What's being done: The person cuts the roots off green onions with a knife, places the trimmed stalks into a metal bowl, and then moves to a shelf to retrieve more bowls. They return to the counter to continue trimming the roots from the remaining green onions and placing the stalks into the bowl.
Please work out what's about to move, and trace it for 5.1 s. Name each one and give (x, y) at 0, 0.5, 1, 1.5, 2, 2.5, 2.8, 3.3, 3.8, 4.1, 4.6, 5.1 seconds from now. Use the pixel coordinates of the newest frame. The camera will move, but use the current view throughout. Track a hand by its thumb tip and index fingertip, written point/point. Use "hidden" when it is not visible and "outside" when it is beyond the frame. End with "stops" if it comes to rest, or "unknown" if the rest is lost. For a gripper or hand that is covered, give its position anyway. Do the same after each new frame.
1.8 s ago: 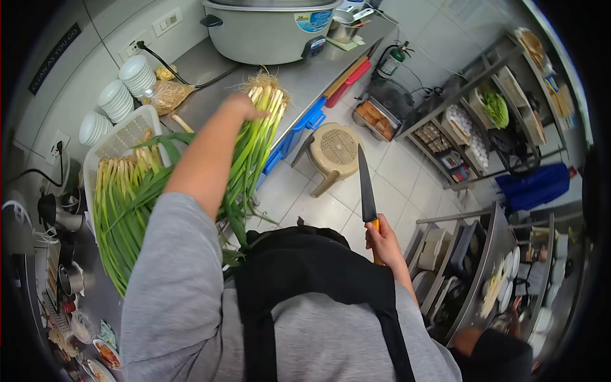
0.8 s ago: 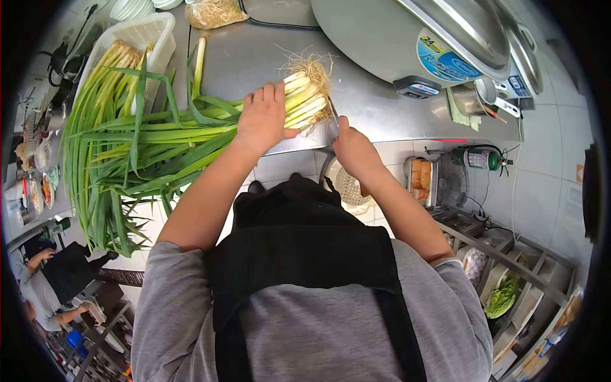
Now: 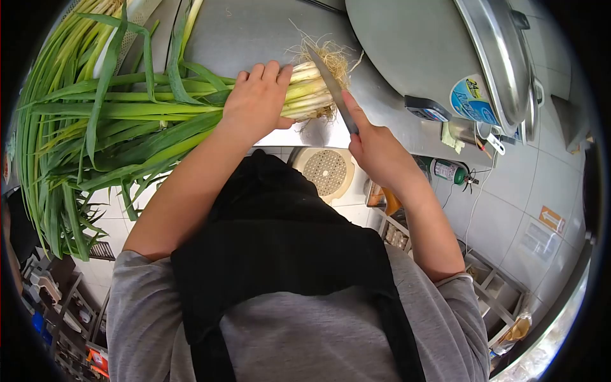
orange-handled knife: (344, 109) (327, 84) (326, 84) (363, 139) (340, 170) (331, 165) (330, 158) (318, 128) (330, 183) (320, 168) (324, 169) (341, 163)
bunch of green onions: (196, 113) (197, 114) (196, 113) (196, 110) (202, 100) (205, 95) (204, 98) (202, 97) (200, 98) (200, 100) (201, 94) (188, 93)
left hand: (284, 116)/(285, 65) (283, 116)/(291, 72) (285, 116)/(293, 69) (290, 111)/(302, 100) (289, 96)/(306, 83) (297, 97)/(309, 79) (311, 116)/(308, 79) (310, 113)/(305, 80) (297, 123)/(297, 114) (297, 125)/(299, 116) (296, 120)/(296, 110) (294, 117)/(309, 89)
right hand: (353, 137)/(347, 89) (336, 128)/(332, 84) (328, 127)/(333, 84) (366, 166)/(373, 124) (345, 204)/(352, 161) (333, 190)/(346, 146) (331, 188)/(343, 141) (311, 162)/(329, 120) (332, 216)/(344, 171) (319, 207)/(330, 164) (323, 207)/(335, 166) (341, 200)/(354, 161)

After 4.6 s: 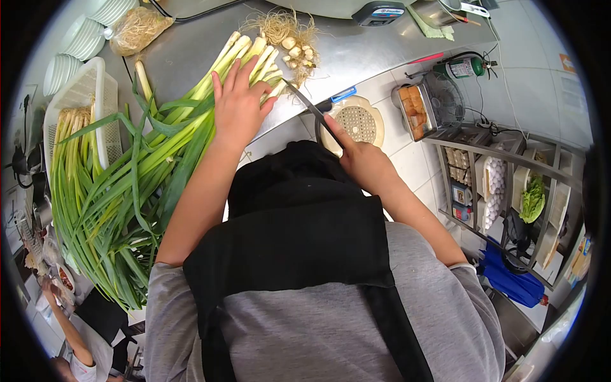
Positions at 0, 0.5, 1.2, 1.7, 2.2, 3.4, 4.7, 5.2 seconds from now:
orange-handled knife: (324, 121) (336, 107) (336, 100) (336, 94) (245, 107) (231, 101) (350, 94) (367, 123)
bunch of green onions: (191, 129) (182, 133) (176, 146) (160, 161) (158, 172) (163, 171) (125, 53) (149, 69)
bundle of pale onion stalks: hidden hidden hidden hidden hidden (238, 69) (238, 69) (254, 63)
left hand: (272, 97)/(266, 90) (270, 97)/(263, 68) (245, 105)/(215, 57) (231, 135)/(174, 86) (225, 129)/(188, 108) (224, 128)/(193, 110) outside (275, 69)/(230, 17)
right hand: (345, 155)/(331, 112) (360, 140)/(346, 98) (362, 129)/(342, 90) (358, 115)/(336, 76) (286, 130)/(246, 94) (262, 120)/(228, 90) (374, 124)/(359, 80) (388, 141)/(371, 106)

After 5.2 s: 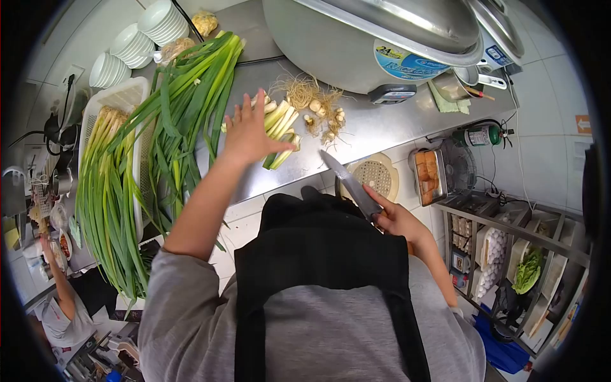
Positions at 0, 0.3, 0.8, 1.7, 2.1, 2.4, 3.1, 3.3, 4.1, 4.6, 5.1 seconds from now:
orange-handled knife: (361, 197) (356, 192) (358, 215) (438, 211) (458, 207) (454, 209) (445, 194) (445, 198) (442, 204) (419, 207) (363, 199)
bundle of pale onion stalks: (276, 127) (270, 121) (249, 115) (262, 134) (429, 115) (428, 102) (419, 102) (421, 104) (423, 110) stops
white basket of green onions: (113, 153) (113, 153) (113, 153) (113, 153) (113, 153) (113, 153) (113, 153) (113, 153) (113, 153) (113, 153) (105, 164)
left hand: (291, 138)/(261, 83) (276, 149)/(254, 95) (250, 135)/(228, 94) (276, 154)/(252, 113) (424, 128)/(428, 96) (427, 116)/(436, 83) (430, 118)/(443, 99) (434, 120)/(449, 104) (436, 138)/(445, 122) (237, 110)/(227, 101) (130, 172)/(112, 168)
right hand: (376, 216)/(368, 183) (369, 206)/(358, 174) (364, 234)/(361, 198) (436, 224)/(444, 199) (457, 219)/(462, 197) (453, 224)/(458, 203) (446, 207)/(451, 184) (446, 213)/(451, 189) (444, 218)/(449, 194) (422, 220)/(426, 194) (371, 216)/(368, 184)

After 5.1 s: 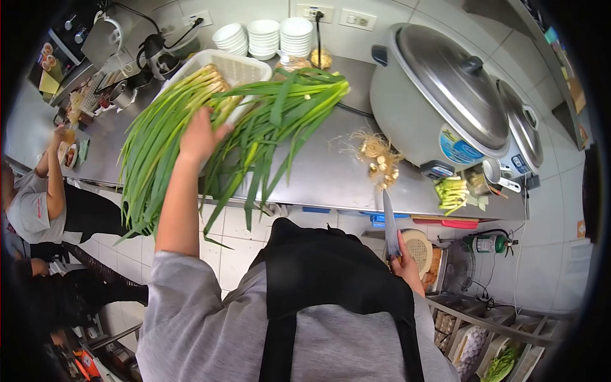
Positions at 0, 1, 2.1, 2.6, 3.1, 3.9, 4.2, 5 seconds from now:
orange-handled knife: (392, 241) (367, 183) (339, 157) (311, 157) (291, 138) (338, 187) (349, 194) (353, 197)
bunch of green onions: (277, 117) (277, 117) (288, 118) (265, 142) (230, 115) (227, 108) stops
white basket of green onions: (199, 103) (173, 137) (150, 136) stops
single green onion: hidden hidden hidden hidden hidden (240, 173) (254, 183) (286, 179)
left hand: (225, 122)/(210, 107) (188, 188)/(175, 171) (315, 108)/(283, 84) (280, 134)/(253, 104) (234, 94)/(211, 82) (245, 143)/(231, 129) (274, 175)/(273, 167) (308, 179)/(320, 168)
right hand: (393, 257)/(401, 230) (372, 194)/(368, 166) (338, 151)/(338, 132) (308, 149)/(303, 124) (291, 136)/(286, 115) (340, 196)/(341, 170) (349, 209)/(354, 181) (365, 225)/(359, 192)

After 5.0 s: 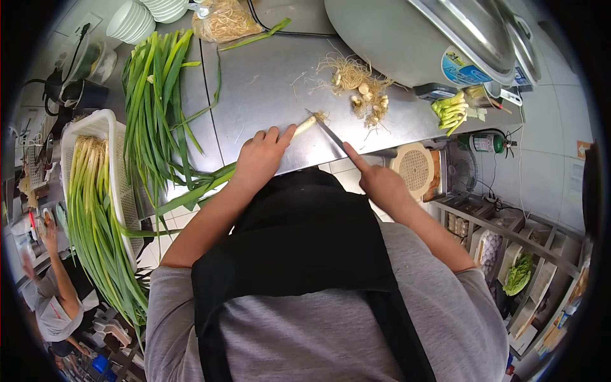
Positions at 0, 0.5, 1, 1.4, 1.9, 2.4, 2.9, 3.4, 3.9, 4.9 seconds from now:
orange-handled knife: (343, 148) (376, 142) (336, 159) (324, 156) (338, 159) (378, 170) (395, 176) (404, 171) (421, 169) (446, 163)
single green onion: (256, 155) (268, 120) (268, 136) (267, 142) (182, 103) (146, 91) (158, 81) (158, 81) hidden hidden
single pale onion stalk: hidden hidden hidden hidden (325, 106) (325, 106) (325, 106) (334, 103) (385, 123) (462, 120)
left hand: (281, 143)/(292, 125) (322, 103)/(327, 77) (286, 143)/(277, 119) (285, 139)/(276, 128) (201, 81)/(188, 76) (152, 74)/(152, 68) (251, 42)/(249, 37) (332, 113)/(331, 95) (373, 128)/(380, 110) (449, 137)/(457, 128)
right hand: (366, 177)/(349, 141) (385, 161)/(379, 126) (357, 188)/(342, 146) (340, 182)/(331, 146) (355, 185)/(345, 145) (386, 193)/(390, 158) (398, 198)/(407, 165) (406, 191)/(416, 160) (420, 188)/(430, 160) (445, 167)/(456, 151)

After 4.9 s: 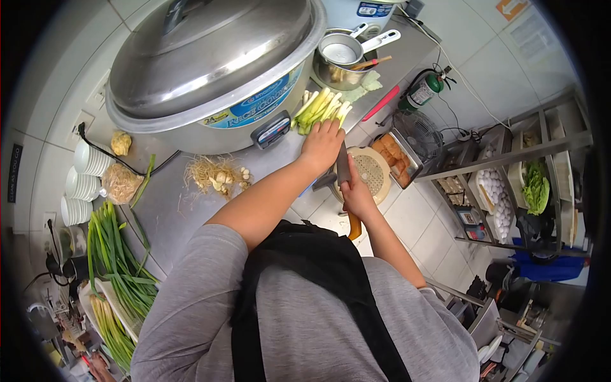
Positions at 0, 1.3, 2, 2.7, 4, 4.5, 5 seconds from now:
orange-handled knife: (345, 177) (372, 199) (379, 208) (188, 230) hidden hidden hidden
left hand: (336, 145)/(338, 129) (338, 130)/(340, 122) (316, 178)/(317, 171) (208, 379)/(200, 381) unknown
right hand: (345, 182)/(350, 154) (372, 211)/(378, 185) (383, 225)/(384, 198) (213, 231)/(187, 225) outside outside outside

